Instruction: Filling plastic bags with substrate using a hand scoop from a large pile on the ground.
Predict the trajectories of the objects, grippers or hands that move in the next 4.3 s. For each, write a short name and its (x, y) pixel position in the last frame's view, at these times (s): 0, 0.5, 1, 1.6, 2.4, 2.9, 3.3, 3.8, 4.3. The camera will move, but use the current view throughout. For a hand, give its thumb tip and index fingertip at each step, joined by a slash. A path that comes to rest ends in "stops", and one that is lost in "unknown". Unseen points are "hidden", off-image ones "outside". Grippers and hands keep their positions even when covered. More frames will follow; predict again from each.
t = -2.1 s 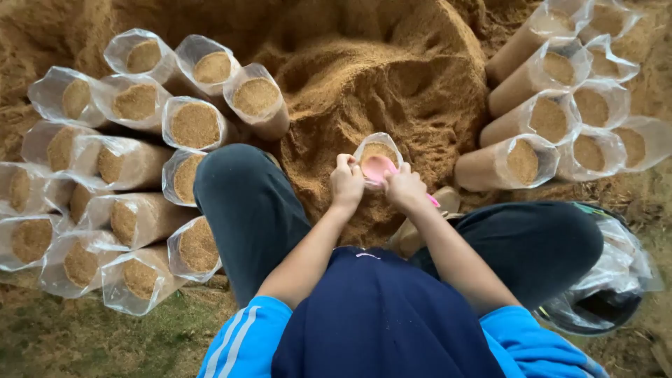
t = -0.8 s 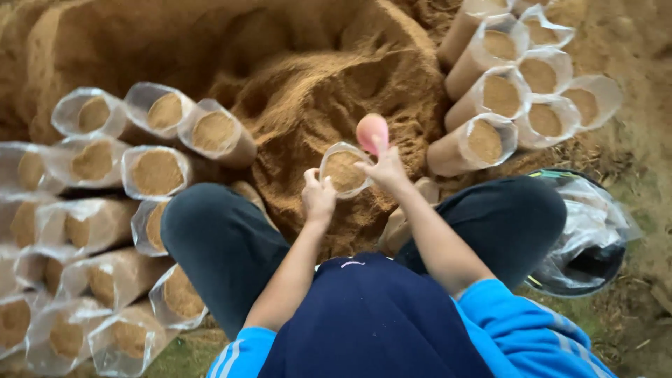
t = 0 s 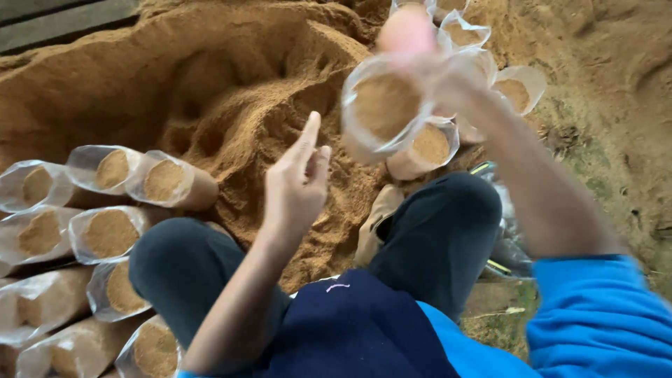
pink plastic scoop: (410, 37) (575, 36) (524, 61) (511, 61) (530, 95) (368, 144) (315, 211) (306, 166) (308, 172)
substrate-filled plastic bag: (383, 108) (519, 19) (490, 72) (482, 71) (502, 57) stops
left hand: (325, 156)/(312, 115) (171, 181)/(168, 171) (153, 169)/(150, 161) (172, 171)/(168, 167) (234, 168)/(235, 157) (279, 194)/(264, 177) (272, 221)/(272, 204) (331, 229)/(326, 211) (335, 222)/(332, 216)
right hand: (400, 70)/(417, 84) outside (518, 74)/(513, 77) (500, 81)/(503, 74) (526, 116)/(537, 80) (386, 165)/(392, 159) (337, 220)/(331, 204) (321, 195)/(318, 186) (312, 198)/(313, 194)

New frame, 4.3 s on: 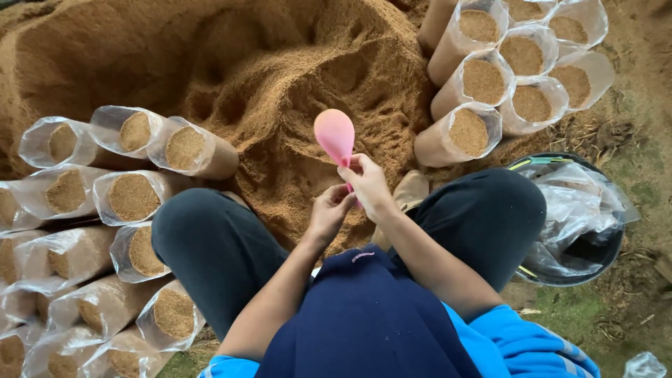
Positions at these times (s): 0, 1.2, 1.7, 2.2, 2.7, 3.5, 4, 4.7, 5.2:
pink plastic scoop: (336, 140) (572, 175) outside (670, 101) (362, 150) (360, 136) (374, 139) (350, 146) (376, 133)
clear plastic bag: hidden (559, 191) (585, 193) (512, 69) (317, 157) (292, 189) (335, 192) (323, 185) (333, 172)
left hand: (359, 196)/(356, 189) (333, 195)/(338, 185) (333, 189)/(337, 180) (377, 186)/(378, 162) (329, 178)/(308, 148) (317, 171)/(321, 170) (321, 174)/(329, 178) (324, 171)/(330, 178) (294, 151)/(310, 162)
right hand: (337, 168)/(339, 164) (550, 199)/(575, 190) (664, 219)/(667, 210) (594, 137)/(602, 143) (357, 179)/(359, 180) (358, 163)/(360, 160) (362, 167)/(362, 161) (341, 179)/(343, 173) (361, 165)/(357, 160)

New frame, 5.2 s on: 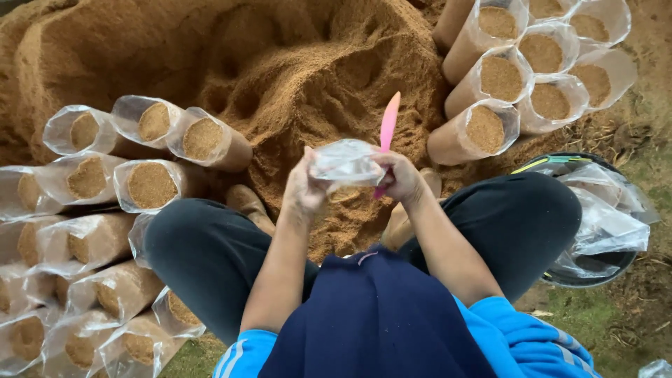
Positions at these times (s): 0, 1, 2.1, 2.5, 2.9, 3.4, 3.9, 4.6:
pink plastic scoop: (388, 126) (370, 128) (365, 86) (352, 101) (328, 61) (328, 111) (346, 171) (341, 116)
clear plastic bag: (344, 164) (356, 178) (262, 82) (233, 76) (234, 85) (238, 78) (272, 105) (302, 152)
left hand: (306, 141)/(322, 152) (366, 184)/(356, 147) (268, 105)/(250, 77) (231, 100)/(224, 82) (237, 113)/(230, 99) (238, 103)/(232, 90) (271, 126)/(274, 115) (323, 143)/(307, 137)
right hand: (373, 158)/(368, 152) (368, 157)/(369, 158) (373, 120)/(373, 98) (371, 109)/(367, 107) (347, 70)/(341, 62) (351, 112)/(339, 111) (356, 178)/(351, 174) (366, 117)/(365, 127)

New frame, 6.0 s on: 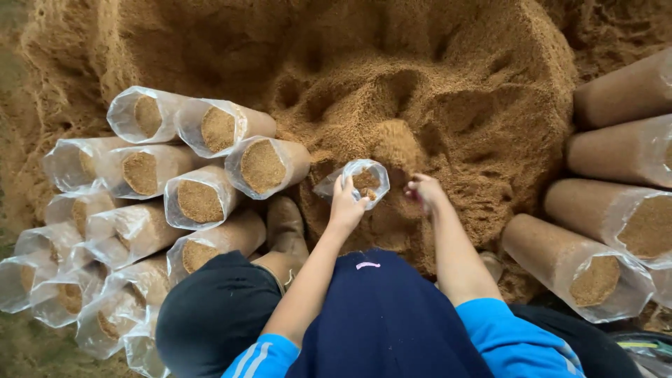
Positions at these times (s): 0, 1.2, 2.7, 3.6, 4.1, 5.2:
pink plastic scoop: (397, 155) (447, 113) (407, 132) (524, 63) (425, 119) (388, 162)
clear plastic bag: (360, 183) (356, 183) (366, 173) (368, 175) (374, 176) (365, 180)
left hand: (370, 200)/(350, 173) (369, 195)/(345, 169) (374, 189)/(352, 159) (364, 183)/(363, 165) (369, 185)/(364, 162) (368, 192)/(352, 166)
right hand: (410, 181)/(415, 172) (462, 127)/(460, 123) (400, 162)/(415, 154) (533, 91)/(530, 72) (451, 148)/(439, 138) (401, 186)/(403, 179)

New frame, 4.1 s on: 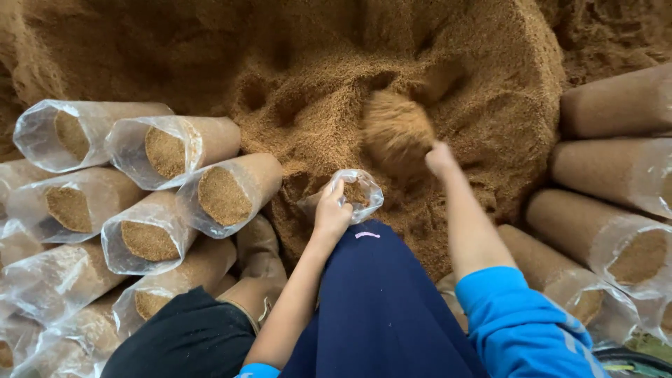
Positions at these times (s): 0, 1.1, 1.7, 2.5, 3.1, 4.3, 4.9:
pink plastic scoop: (404, 131) (370, 187) (386, 171) (402, 182) (402, 180) (397, 201) (379, 149)
clear plastic bag: (353, 195) (344, 201) (346, 200) (374, 198) (371, 201) (349, 203) (350, 203)
left hand: (349, 206)/(342, 180) (348, 215)/(330, 186) (348, 215)/(334, 186) (391, 216)/(369, 179) (365, 213)/(350, 185) (346, 224)/(326, 198) (345, 224)/(337, 191)
right hand: (431, 162)/(418, 151) (384, 213)/(385, 204) (395, 191)/(399, 178) (429, 205)/(425, 198) (419, 204)/(423, 190) (408, 213)/(401, 212) (400, 177)/(396, 165)

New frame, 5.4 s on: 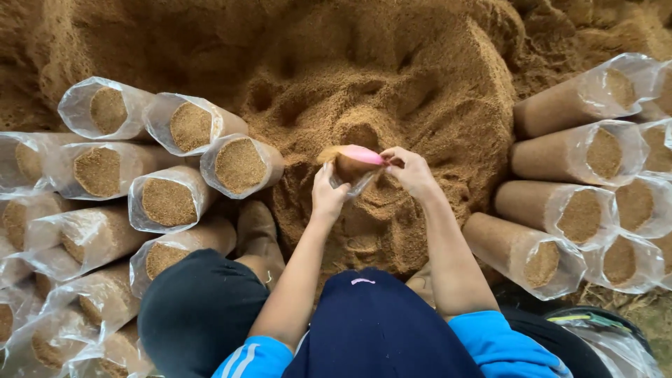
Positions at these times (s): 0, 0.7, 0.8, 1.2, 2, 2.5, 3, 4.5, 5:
pink plastic scoop: (359, 155) (366, 139) (366, 136) (379, 132) (380, 158) (371, 127) (367, 155) (426, 179) (423, 172)
clear plastic bag: (354, 174) (356, 167) (356, 167) (359, 166) (358, 169) (356, 167) (354, 173) (384, 239) (385, 237)
left hand: (353, 186)/(333, 159) (352, 187)/(339, 162) (352, 186)/(340, 161) (355, 183)/(340, 158) (354, 189)/(340, 164) (352, 186)/(337, 163) (348, 181)/(332, 162) (367, 252)/(363, 229) (362, 233)/(352, 218)
right hand: (385, 173)/(379, 155) (383, 163)/(386, 156) (385, 162)/(388, 154) (398, 155)/(395, 142) (385, 182)/(384, 173) (386, 151)/(386, 143) (390, 174)/(386, 159) (408, 236)/(407, 230) (409, 236)/(418, 224)

